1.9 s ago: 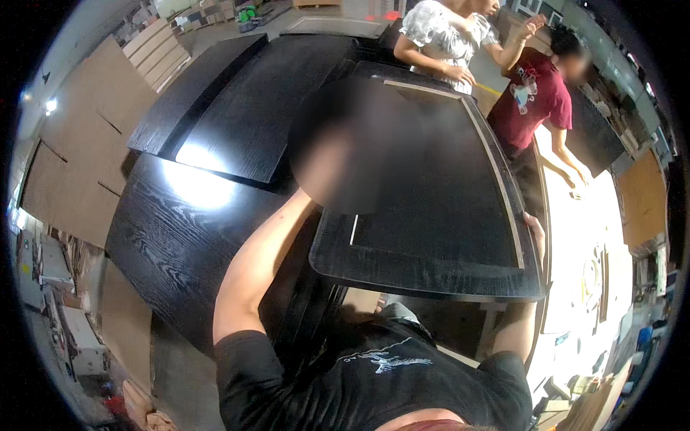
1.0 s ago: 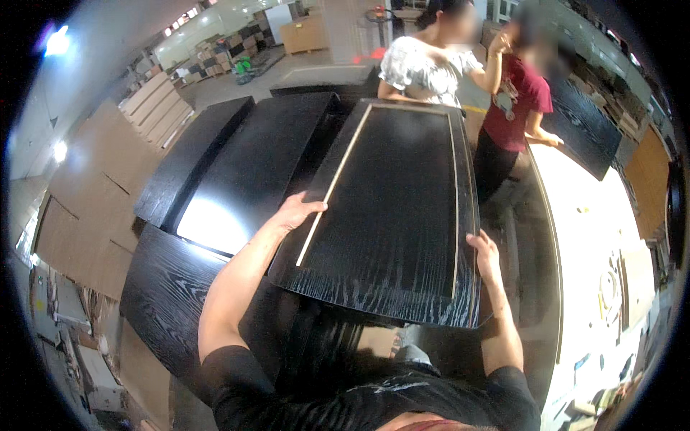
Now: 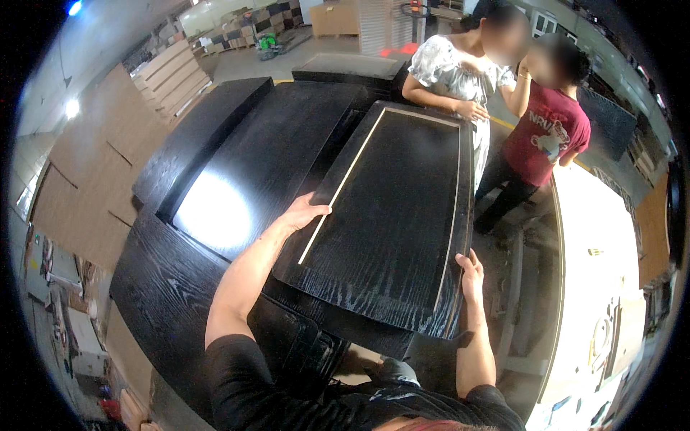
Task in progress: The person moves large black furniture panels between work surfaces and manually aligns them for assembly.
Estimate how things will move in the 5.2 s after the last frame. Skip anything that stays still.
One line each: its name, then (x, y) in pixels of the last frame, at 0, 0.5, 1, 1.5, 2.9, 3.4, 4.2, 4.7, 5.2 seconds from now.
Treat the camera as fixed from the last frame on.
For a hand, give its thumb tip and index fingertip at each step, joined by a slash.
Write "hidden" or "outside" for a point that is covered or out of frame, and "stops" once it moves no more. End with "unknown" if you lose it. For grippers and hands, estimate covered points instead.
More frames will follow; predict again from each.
black wood-grain panel with framed underside: (388, 207) (398, 237) (401, 225) (391, 222) (391, 222) (391, 222) hidden hidden hidden
left hand: (330, 211)/(330, 200) (345, 223)/(331, 214) (342, 217)/(331, 204) (299, 245)/(291, 213) outside outside/(178, 426) (128, 422)/(130, 420) (124, 418)/(128, 419) (125, 430)/outside
right hand: (458, 257)/(457, 246) (457, 259)/(461, 256) (448, 262)/(466, 243) (492, 258)/(505, 245) outside (147, 410)/(148, 406) (128, 385)/(130, 381) (192, 371)/(195, 370) (124, 391)/(127, 390)

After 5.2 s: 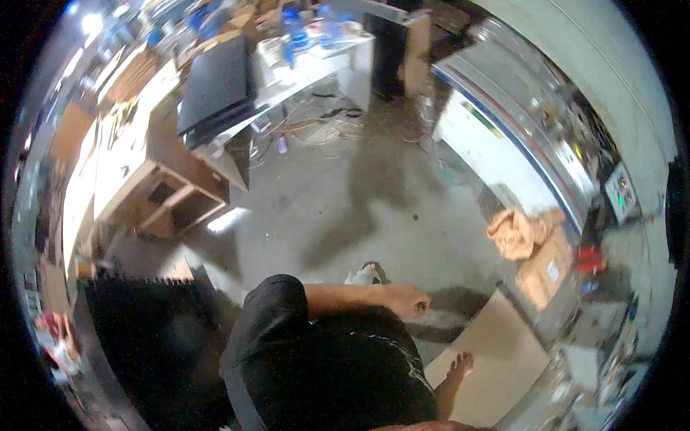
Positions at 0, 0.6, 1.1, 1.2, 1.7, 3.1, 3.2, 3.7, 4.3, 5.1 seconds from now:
black wood-grain panel with rounded corners: (216, 84) (216, 84) (216, 84) (216, 84) (211, 81) (408, 45) (426, 53) (526, 70) (539, 64) (550, 86)
left hand: (422, 316)/(421, 310) (315, 213)/(316, 210) (213, 173)/(214, 175) (198, 163)/(197, 166) (184, 129)/(193, 140) (369, 93)/(383, 111) (397, 98)/(409, 118) (501, 92)/(510, 110) (545, 68)/(542, 57) (587, 138)/(589, 131)
right hand: (470, 353)/(468, 352) (424, 241)/(420, 241) (282, 110)/(286, 108) (261, 98)/(265, 95) (249, 87)/(268, 88) (416, 121)/(453, 142) (446, 129)/(481, 147) (560, 106)/(580, 116) (561, 83)/(572, 88) (621, 184)/(615, 196)

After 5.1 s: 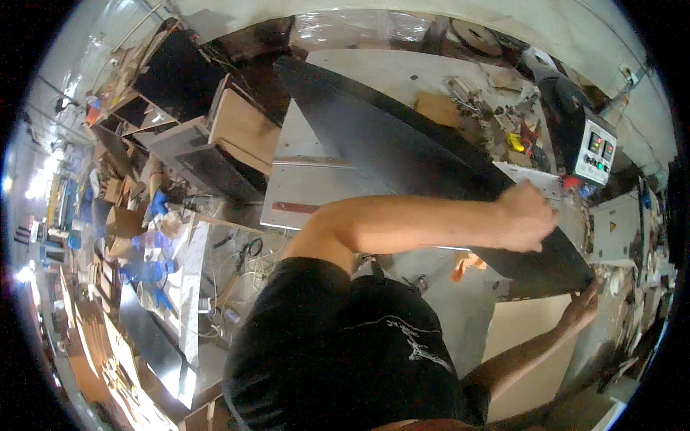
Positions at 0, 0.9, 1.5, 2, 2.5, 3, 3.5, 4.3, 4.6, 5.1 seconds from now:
black wood-grain panel with rounded corners: (426, 172) (524, 245) (499, 238) (493, 238) (477, 214) (442, 207) (417, 184) (348, 253) (345, 253) (361, 245)
black edge-banding strip: hidden (459, 289) (490, 263) (482, 270) (515, 330) (544, 401) (454, 298) hidden hidden hidden
left hand: (532, 251)/(535, 221) (532, 248)/(538, 221) (527, 240)/(532, 208) (514, 214)/(528, 197) (435, 155)/(412, 105) (273, 104)/(253, 97) (292, 115)/(302, 114) (253, 190)/(242, 201) (264, 208)/(248, 183) (306, 235)/(311, 211)
right hand: (600, 278)/(591, 271) (471, 321)/(455, 321) (498, 262)/(492, 262) (490, 271)/(479, 273) (489, 271)/(504, 260) (500, 270)/(498, 264) (512, 313)/(515, 302) (454, 333)/(453, 336) (469, 332)/(470, 336) (537, 282)/(536, 291)

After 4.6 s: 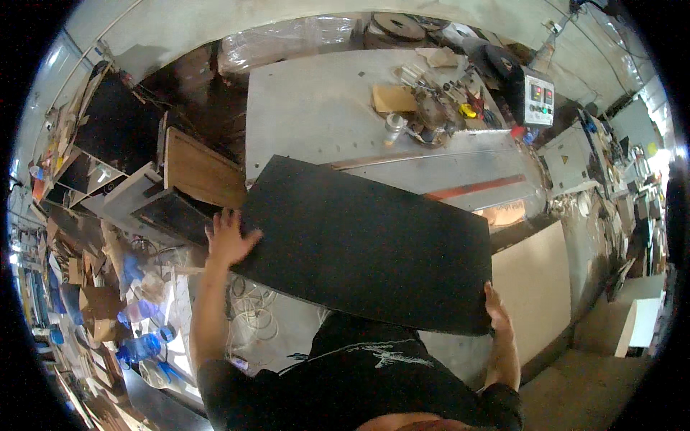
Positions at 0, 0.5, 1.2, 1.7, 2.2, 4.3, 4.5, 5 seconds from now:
black wood-grain panel with rounded corners: (367, 246) (405, 214) (469, 178) (448, 161) (461, 155) (337, 126) (335, 126) (328, 127)
black edge-banding strip: hidden hidden (500, 169) (555, 182) (471, 56) (263, 198) (269, 155) (216, 137)
left hand: (261, 230)/(234, 210) (336, 235)/(337, 208) (474, 172)/(475, 144) (530, 182)/(525, 157) (545, 135)/(524, 140) (216, 147)/(218, 150) (250, 144)/(258, 161) (258, 105)/(280, 111)
right hand: (489, 282)/(487, 288) (541, 209)/(540, 218) (584, 182)/(568, 185) (602, 152)/(585, 152) (549, 136)/(552, 95) (356, 121)/(374, 99) (356, 117)/(372, 93) (339, 119)/(364, 95)

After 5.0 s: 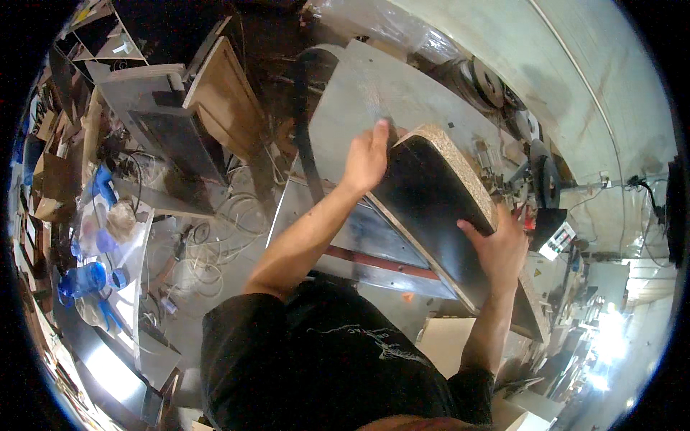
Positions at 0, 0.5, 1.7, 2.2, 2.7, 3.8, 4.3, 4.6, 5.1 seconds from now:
black wood-grain panel with rounded corners: (444, 215) (453, 237) (453, 226) (465, 256) (416, 328) (528, 318) (485, 391) (447, 361) (425, 331)
black edge-banding strip: (302, 113) (179, 223) (232, 159) hidden hidden hidden hidden hidden hidden
left hand: (382, 123)/(391, 138) (226, 148)/(232, 150) (231, 202)/(225, 188) (392, 278)/(388, 242) (359, 316)/(371, 304) (428, 321)/(431, 304) (503, 383)/(497, 359) (492, 355)/(489, 338) (471, 318)/(462, 300)
right hand: (463, 222)/(494, 218) (488, 245)/(518, 221) (487, 225)/(518, 205) (482, 303)/(503, 293) (372, 368)/(388, 348) (518, 412)/(529, 400) outside/(495, 416) (431, 413)/(432, 398) (415, 392)/(412, 373)

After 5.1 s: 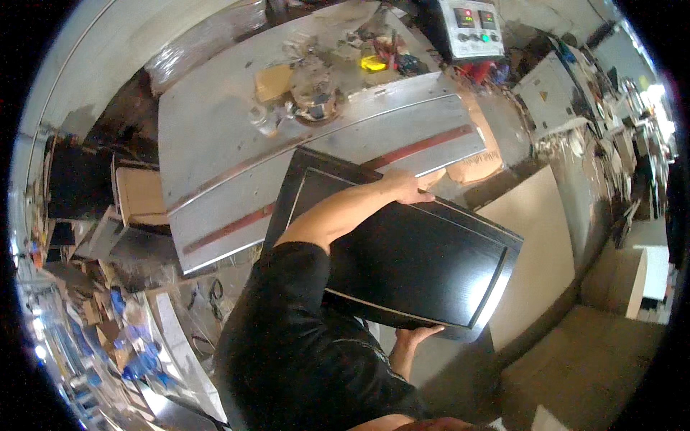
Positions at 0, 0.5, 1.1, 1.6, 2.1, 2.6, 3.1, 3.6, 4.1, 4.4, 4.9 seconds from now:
black wood-grain panel with rounded corners: (394, 250) (526, 206) (392, 256) (367, 252) (421, 224) (467, 360) (496, 361) (439, 324) (375, 250) (374, 236) (375, 230)
left hand: (432, 200)/(411, 186) (415, 189)/(404, 192) (324, 269)/(330, 274) (306, 267)/(314, 272) (355, 313)/(346, 300) outside (350, 254)/(360, 257) (295, 216)/(302, 204) (323, 159)/(312, 152) (328, 152)/(317, 133) (384, 135)/(390, 117)
right hand: (443, 327)/(432, 304) (535, 312)/(531, 291) (456, 277)/(453, 278) (435, 273)/(436, 275) (486, 278)/(474, 265) (542, 256)/(530, 230) (588, 313)/(580, 281) (566, 401)/(558, 383) (451, 346)/(436, 343) (436, 341)/(422, 337) (441, 330)/(431, 327)

